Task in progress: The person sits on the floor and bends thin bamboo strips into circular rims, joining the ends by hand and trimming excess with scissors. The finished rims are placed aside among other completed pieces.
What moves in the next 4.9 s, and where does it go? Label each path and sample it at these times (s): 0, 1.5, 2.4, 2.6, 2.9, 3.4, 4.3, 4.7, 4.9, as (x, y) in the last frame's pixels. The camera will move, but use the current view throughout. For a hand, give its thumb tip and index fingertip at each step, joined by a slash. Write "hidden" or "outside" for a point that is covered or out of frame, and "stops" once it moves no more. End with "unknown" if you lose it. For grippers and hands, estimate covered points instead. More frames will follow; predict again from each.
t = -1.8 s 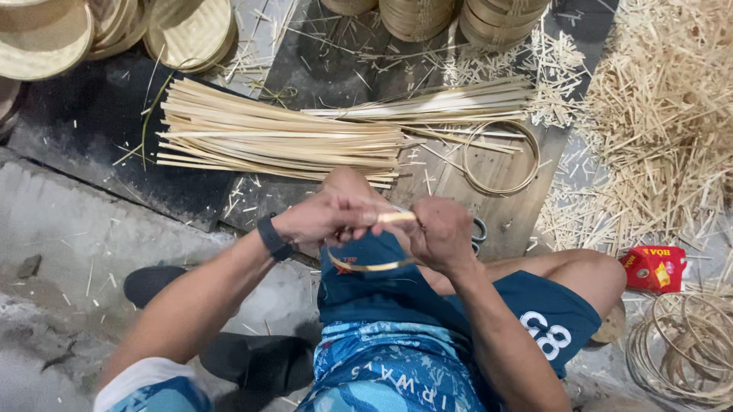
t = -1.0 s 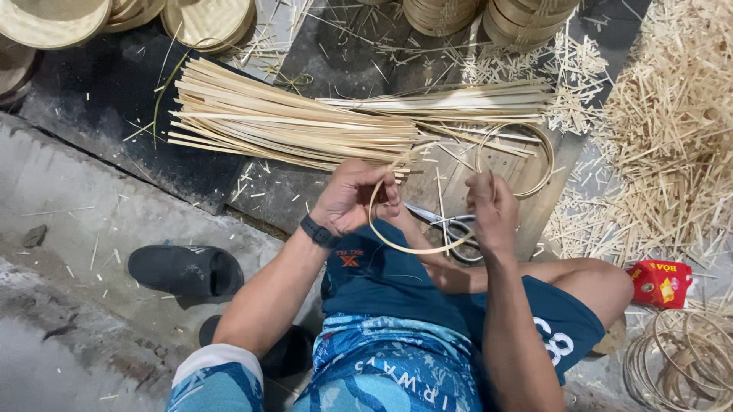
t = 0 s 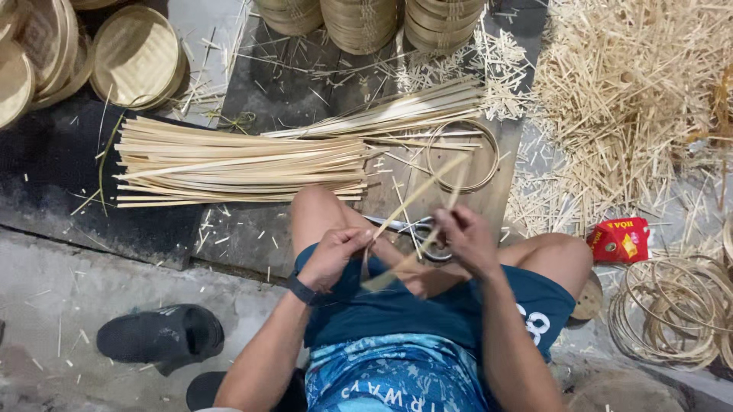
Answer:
flat bamboo strip: hidden (273, 197) (321, 236) (307, 231) (299, 230) (303, 234) (317, 247) (335, 245) (345, 244)
thin bamboo binding thread: hidden (407, 209) (345, 231) (327, 238) (297, 248) (303, 247) (321, 233) (331, 226) (336, 222)
left hand: (363, 233)/(371, 234) (291, 185)/(296, 182) (206, 206)/(228, 197) (257, 195)/(269, 194) (287, 198)/(294, 204) (312, 203)/(318, 208) (324, 216)/(323, 232) (326, 207)/(334, 224) (325, 207)/(333, 221)
right hand: (446, 208)/(439, 210) (400, 219)/(401, 211) (406, 166)/(412, 145) (356, 181)/(337, 165) (335, 200)/(307, 200) (332, 214)/(310, 215) (332, 219)/(331, 208) (353, 205)/(371, 207) (366, 193)/(381, 201)

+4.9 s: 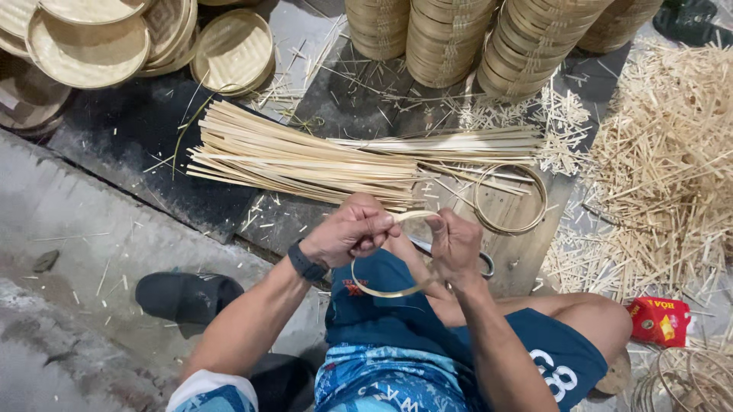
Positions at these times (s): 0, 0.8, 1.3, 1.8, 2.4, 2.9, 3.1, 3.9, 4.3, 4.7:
flat bamboo strip: (395, 256) (398, 186) (407, 198) (440, 235) (401, 213) (432, 219) (427, 210) (428, 213) (451, 244) (425, 229)
thin bamboo binding thread: (392, 234) (415, 225) (424, 235) hidden hidden (422, 250) (439, 262) (425, 244) (436, 250) (445, 256)
left hand: (387, 217)/(390, 232) (375, 212)/(386, 218) (382, 222)/(391, 226) (419, 258)/(426, 257) (405, 235)/(403, 238) (409, 240)/(414, 246) (404, 231)/(409, 235) (413, 238)/(418, 238) (422, 255)/(424, 263) (422, 257)/(429, 251)
right hand: (428, 213)/(436, 225) (447, 242)/(448, 239) (444, 243)/(449, 238) (421, 226)/(426, 222) (426, 262)/(426, 263) (447, 278)/(452, 286) (470, 294)/(473, 299) (436, 250)/(435, 250) (435, 244)/(434, 241) (454, 254)/(461, 238)

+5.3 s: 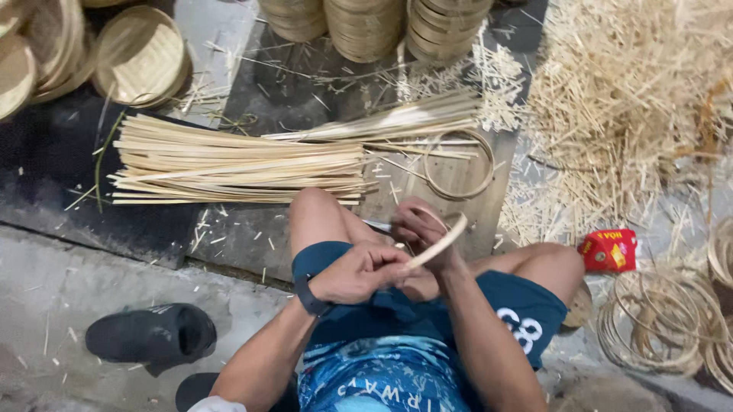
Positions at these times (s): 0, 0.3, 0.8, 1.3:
flat bamboo strip: (433, 239) (424, 238) (420, 217) (396, 219)
left hand: (402, 268)/(412, 272) (397, 256)/(407, 250) (391, 243)/(397, 251) (385, 252)/(397, 244)
right hand: (404, 226)/(402, 226) (390, 231)/(384, 232) (417, 252)/(412, 251) (405, 249)/(404, 241)

